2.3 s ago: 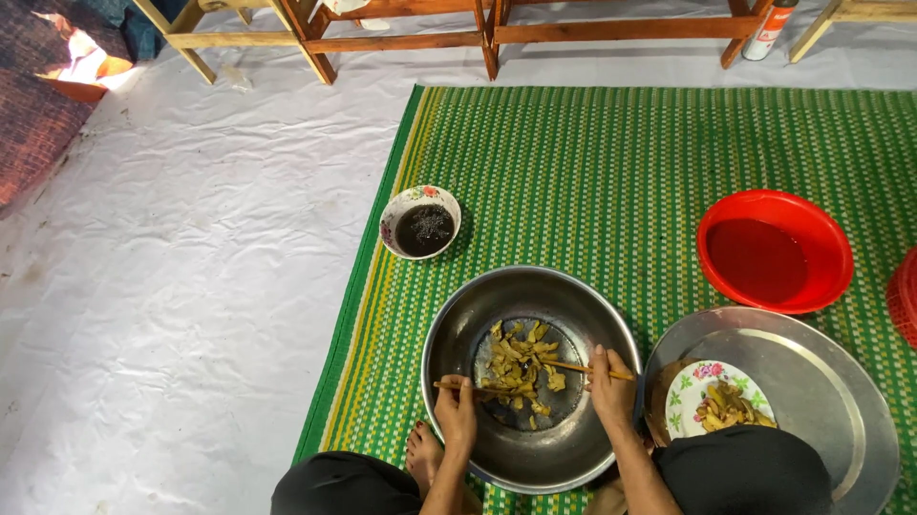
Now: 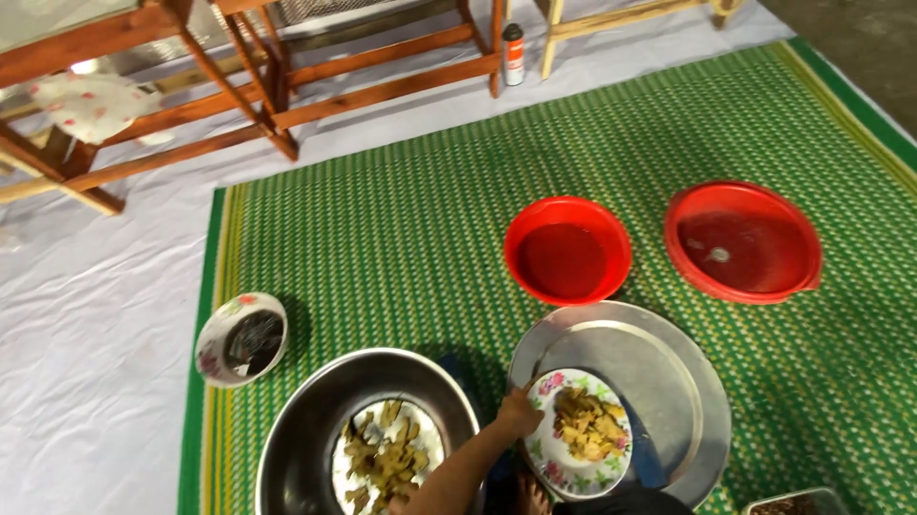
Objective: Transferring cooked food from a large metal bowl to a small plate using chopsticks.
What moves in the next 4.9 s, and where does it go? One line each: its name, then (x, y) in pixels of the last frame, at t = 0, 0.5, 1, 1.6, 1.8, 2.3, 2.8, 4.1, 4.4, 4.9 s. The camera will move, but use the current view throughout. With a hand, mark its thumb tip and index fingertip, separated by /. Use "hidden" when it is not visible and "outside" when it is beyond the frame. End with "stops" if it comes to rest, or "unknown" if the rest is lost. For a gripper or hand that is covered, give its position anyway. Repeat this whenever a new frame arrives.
small floral plate: (577, 433) (577, 422) (557, 369) outside outside outside outside outside outside outside
pair of wooden chopsticks: hidden hidden hidden (436, 471) (410, 484) (400, 483) (400, 482) (415, 449) (413, 455) (370, 455)
left hand: (543, 413)/(518, 396) (538, 421)/(534, 397) (523, 375)/(513, 363) outside outside outside outside outside stops

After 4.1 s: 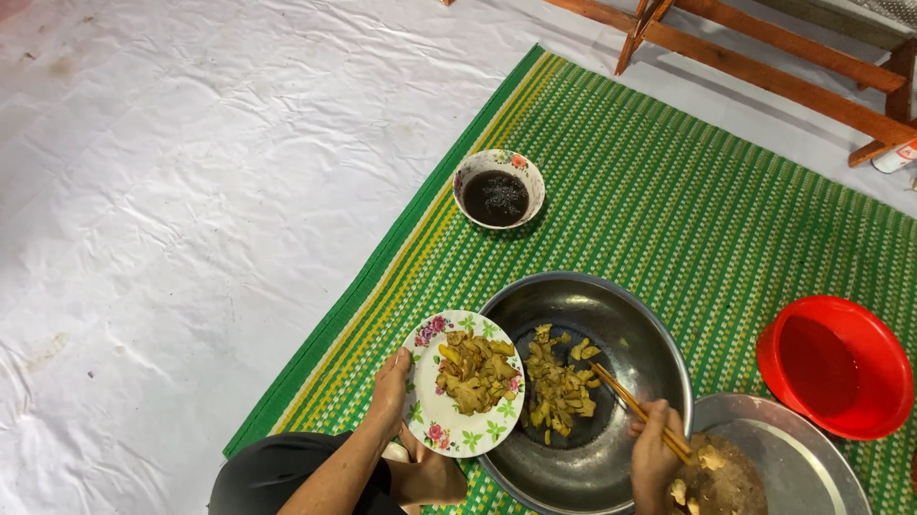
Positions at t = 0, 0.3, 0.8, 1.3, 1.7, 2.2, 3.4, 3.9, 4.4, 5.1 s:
pair of wooden chopsticks: (640, 412) (619, 410) (602, 384) (639, 397) (606, 400) (630, 402) (600, 398) (631, 412) (597, 401) (622, 402)
left hand: (402, 353)/(409, 352) (401, 354)/(407, 353) (403, 353)/(407, 352) (401, 353)/(410, 352) (401, 354)/(407, 353) (400, 355)/(406, 354) (400, 354)/(402, 358) (387, 345)/(388, 349) stops
right hand: (662, 406)/(644, 406) (627, 403)/(617, 406) (602, 378)/(600, 380) (656, 390)/(642, 391) (608, 394)/(606, 391) (668, 399)/(638, 399) (626, 393)/(604, 396) (632, 393)/(614, 399) (593, 390)/(593, 387) (654, 395)/(622, 392)

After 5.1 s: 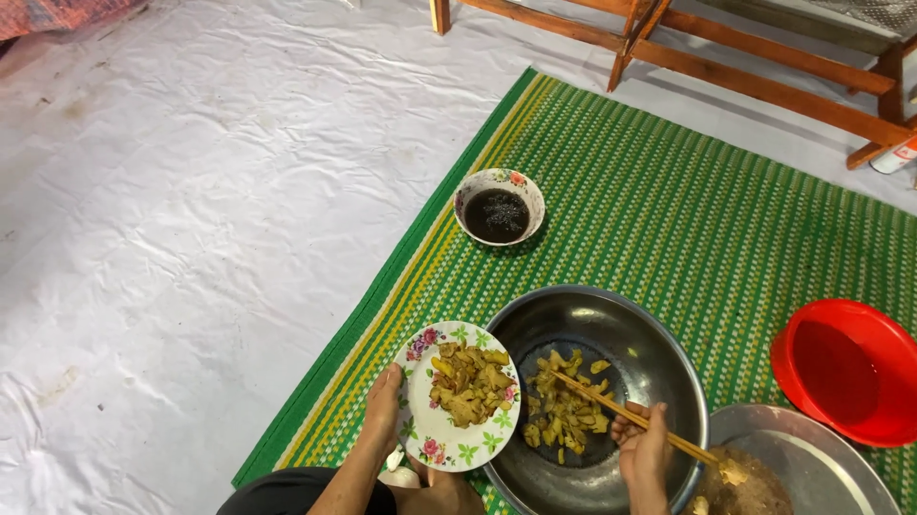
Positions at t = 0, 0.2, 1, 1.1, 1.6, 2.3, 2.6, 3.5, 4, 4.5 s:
pair of wooden chopsticks: (630, 416) (600, 422) (595, 426) (602, 426) (593, 431) (558, 443) (665, 448) (632, 442) (640, 444) (608, 440)
right hand: (663, 407)/(630, 405) (617, 406)/(586, 413) (593, 410)/(584, 418) (608, 406)/(593, 411) (589, 413)/(588, 434) (566, 432)/(548, 439) (674, 433)/(653, 433) (637, 427)/(622, 431) (671, 428)/(637, 437) (632, 423)/(596, 431)

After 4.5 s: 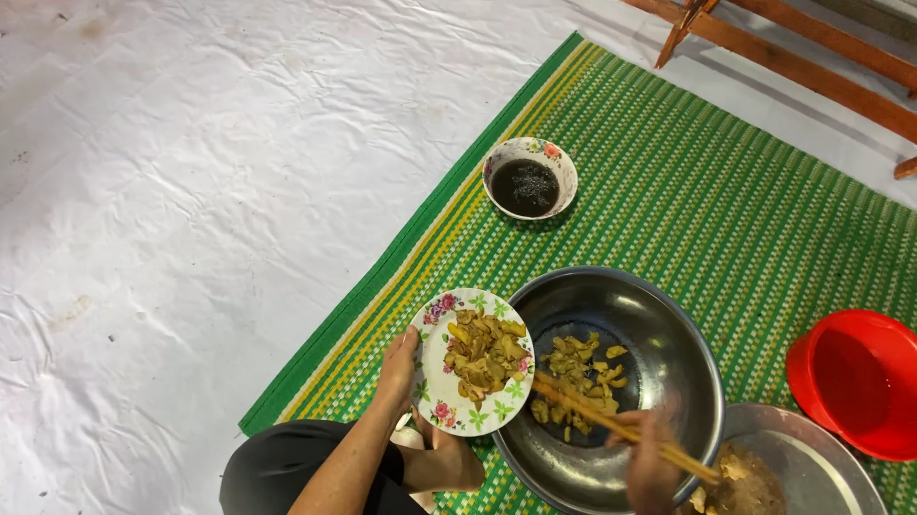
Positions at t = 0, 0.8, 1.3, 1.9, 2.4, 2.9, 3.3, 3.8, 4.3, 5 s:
pair of wooden chopsticks: (628, 432) (654, 409) (648, 410) (644, 413) (630, 412) (639, 412) (586, 419) (602, 423) (653, 432) (603, 424)
right hand: (654, 419)/(615, 422) (672, 399)/(657, 397) (657, 398)/(647, 402) (670, 405)/(647, 403) (628, 396)/(621, 407) (665, 400)/(641, 400) (595, 411)/(581, 411) (606, 414)/(602, 422) (690, 425)/(653, 422) (641, 413)/(603, 418)

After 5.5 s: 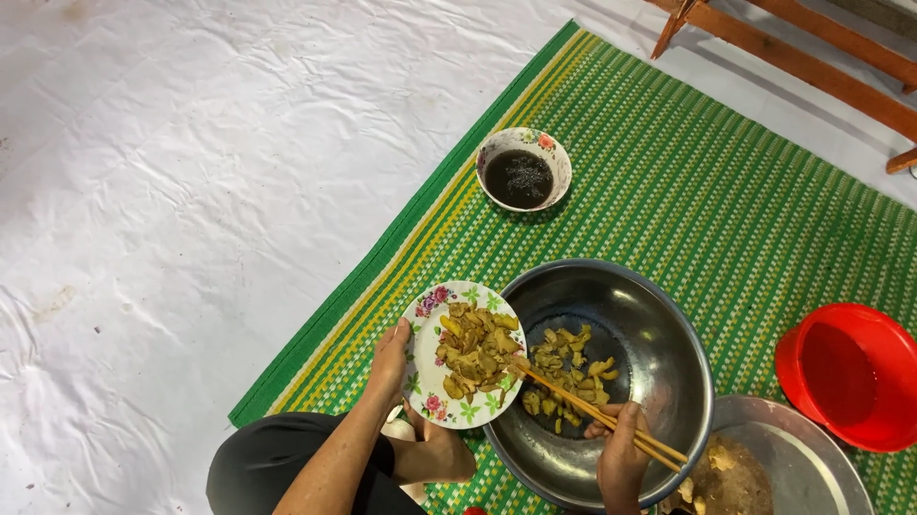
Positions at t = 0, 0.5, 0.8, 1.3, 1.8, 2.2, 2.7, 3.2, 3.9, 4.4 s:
pair of wooden chopsticks: (602, 416) (599, 415) (612, 421) (574, 414) (590, 410) (584, 412) (598, 410) (600, 425) (641, 415) (642, 415)
right hand: (634, 407)/(603, 410) (639, 404)/(606, 413) (629, 408)/(607, 414) (569, 407)/(567, 406) (603, 401)/(591, 401) (595, 401)/(582, 400) (626, 401)/(600, 404) (619, 416)/(592, 417) (654, 409)/(638, 404) (646, 404)/(634, 405)

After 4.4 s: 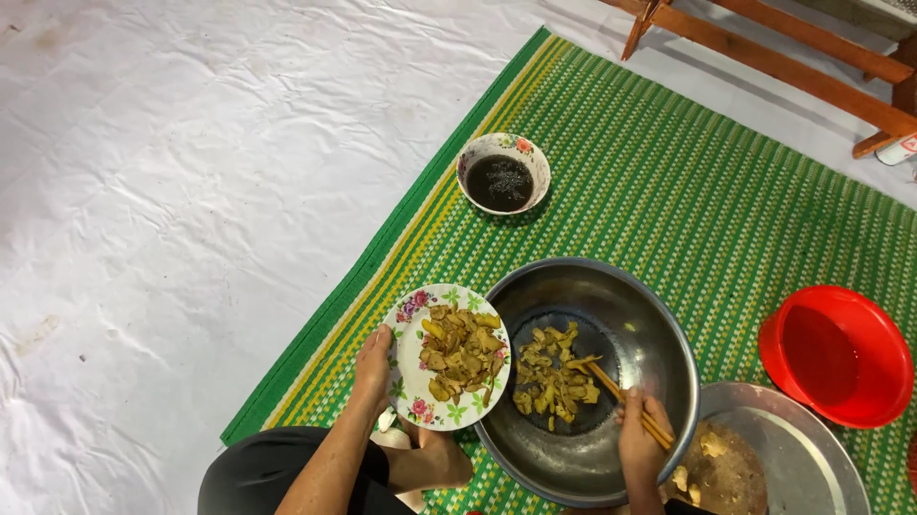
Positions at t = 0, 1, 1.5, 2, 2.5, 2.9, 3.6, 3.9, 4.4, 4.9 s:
pair of wooden chopsticks: (630, 405) (606, 398) (626, 403) (621, 400) (646, 407) (548, 394) (507, 374) (595, 376) (595, 399) (633, 411)
right hand: (634, 394)/(623, 396) (609, 386)/(600, 383) (625, 392)/(622, 394) (622, 392)/(625, 393) (679, 395)/(650, 397) (577, 379)/(549, 389) (505, 366)/(496, 371) (603, 363)/(585, 371) (589, 393)/(587, 392) (668, 402)/(638, 403)

